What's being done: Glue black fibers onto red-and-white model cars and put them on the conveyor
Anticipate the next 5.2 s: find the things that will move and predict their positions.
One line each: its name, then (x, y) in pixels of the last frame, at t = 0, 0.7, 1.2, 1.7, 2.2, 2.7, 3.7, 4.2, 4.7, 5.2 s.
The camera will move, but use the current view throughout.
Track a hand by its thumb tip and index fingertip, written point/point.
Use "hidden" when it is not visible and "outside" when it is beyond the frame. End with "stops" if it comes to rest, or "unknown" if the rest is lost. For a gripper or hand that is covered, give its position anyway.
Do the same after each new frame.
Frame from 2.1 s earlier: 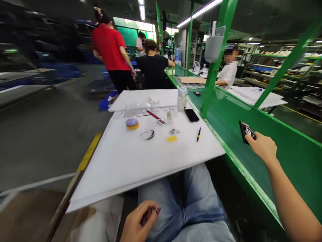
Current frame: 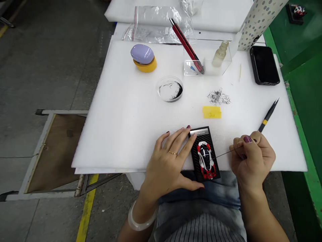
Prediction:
red-and-white model car on black base: (205, 156) (206, 157) (206, 159) (212, 157) (213, 153) (211, 152) (212, 155) (216, 152) stops
black tweezers with yellow band: (268, 117) (268, 117) (268, 117) (285, 110) (279, 66) (262, 81) (253, 112) (264, 142) (265, 146) (262, 145)
glue needle with dark ball tip: (229, 152) (288, 9) (229, 37) stops
left hand: (209, 186)/(195, 135) (205, 190)/(197, 136) (205, 186)/(197, 139) (210, 193)/(198, 138) (206, 169)/(199, 135) (194, 153)/(199, 134) (196, 151)/(202, 133) (197, 147)/(202, 133) (202, 152)/(203, 134) (204, 150)/(202, 134)
right hand: (242, 135)/(251, 153) (278, 34)/(269, 50) (267, 84)/(277, 71) (273, 95)/(267, 97) (246, 78)/(246, 85) (230, 87)/(233, 94) (223, 113)/(228, 116) (245, 134)/(245, 139) (240, 138)/(242, 145) (238, 139)/(241, 145)

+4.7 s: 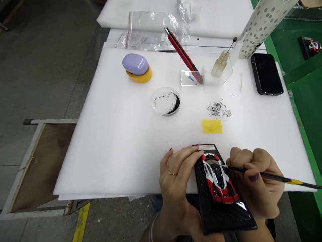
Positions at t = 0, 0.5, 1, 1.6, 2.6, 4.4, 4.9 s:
red-and-white model car on black base: (219, 183) (219, 182) (218, 183) (219, 183) (239, 189) outside outside
red-and-white model car on black base: (310, 47) (310, 47) (310, 47) (310, 47) (310, 47) (310, 47) (246, 140)
black tweezers with yellow band: (277, 178) (272, 176) (273, 177) (272, 178) outside outside outside
left hand: (202, 180)/(203, 155) (205, 181)/(202, 155) (206, 182)/(203, 155) (204, 181)/(203, 155) outside/(216, 161) unknown
right hand: (248, 169)/(249, 177) (245, 170)/(249, 177) (245, 170)/(248, 178) (246, 171)/(249, 180) (312, 182)/(291, 182) outside unknown

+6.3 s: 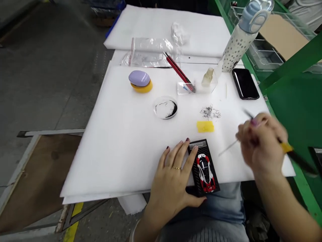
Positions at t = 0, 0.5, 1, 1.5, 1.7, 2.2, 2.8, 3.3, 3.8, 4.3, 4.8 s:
red-and-white model car on black base: (205, 169) (204, 167) (204, 167) (203, 167) (204, 167) (200, 166) (197, 167) (207, 168) (205, 172) (205, 173) (204, 174)
black tweezers with yellow band: (282, 145) (252, 162) (286, 153) (236, 74) (243, 82) (285, 90) (265, 103) (252, 106) (235, 99) (237, 106) (244, 106)
glue needle with dark ball tip: (231, 145) (225, 156) (240, 138) (222, 60) (211, 61) stops
left hand: (203, 194)/(196, 147) (204, 192)/(196, 147) (205, 194)/(196, 147) (204, 192)/(197, 148) (207, 194)/(198, 147) (197, 184)/(196, 148) (195, 178)/(195, 149) (214, 206)/(196, 148) (190, 168)/(193, 150) stops
right hand: (248, 114)/(260, 130) (228, 141)/(237, 155) (255, 123)/(256, 135) (225, 50)/(225, 62) (237, 67)/(234, 73) (278, 80)/(270, 82) (260, 99)/(258, 96) (232, 99)/(227, 98) (217, 105)/(224, 107) (222, 111)/(228, 111) (220, 110)/(229, 113)

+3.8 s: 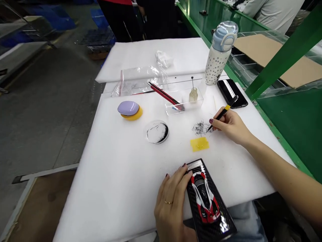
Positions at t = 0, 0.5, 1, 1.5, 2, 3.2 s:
black tweezers with yellow band: (223, 112) (227, 118) (233, 119) (230, 144) (234, 146) (241, 181)
left hand: (189, 198)/(190, 175) (189, 198)/(190, 175) (187, 197)/(191, 174) (196, 200)/(191, 174) (192, 196)/(190, 174) (191, 188)/(190, 170)
right hand: (207, 121)/(215, 121) (214, 125)/(220, 124) (211, 126)/(221, 128) (206, 150)/(216, 148) (210, 151)/(219, 150) (223, 180)/(234, 184)

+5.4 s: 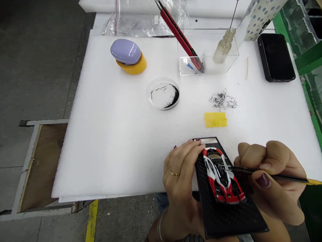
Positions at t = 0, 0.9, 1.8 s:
red-and-white model car on black base: (224, 180) (256, 178) (253, 176)
black tweezers with yellow band: (282, 177) outside outside
left hand: (201, 166)/(203, 148) (290, 199)/(239, 157) (295, 206)/(237, 158)
right hand: (253, 169)/(263, 178) (298, 183)/(281, 178) (285, 180)/(265, 173)

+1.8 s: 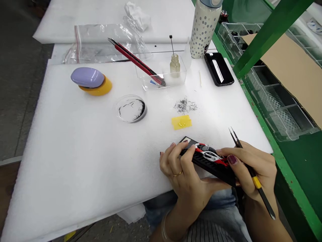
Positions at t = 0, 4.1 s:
red-and-white model car on black base: (223, 16) (282, 147)
black tweezers with yellow band: (253, 176) outside
left hand: (241, 173)/(196, 148) (152, 178)/(163, 182)
right hand: (229, 155)/(217, 154) (288, 166)/outside

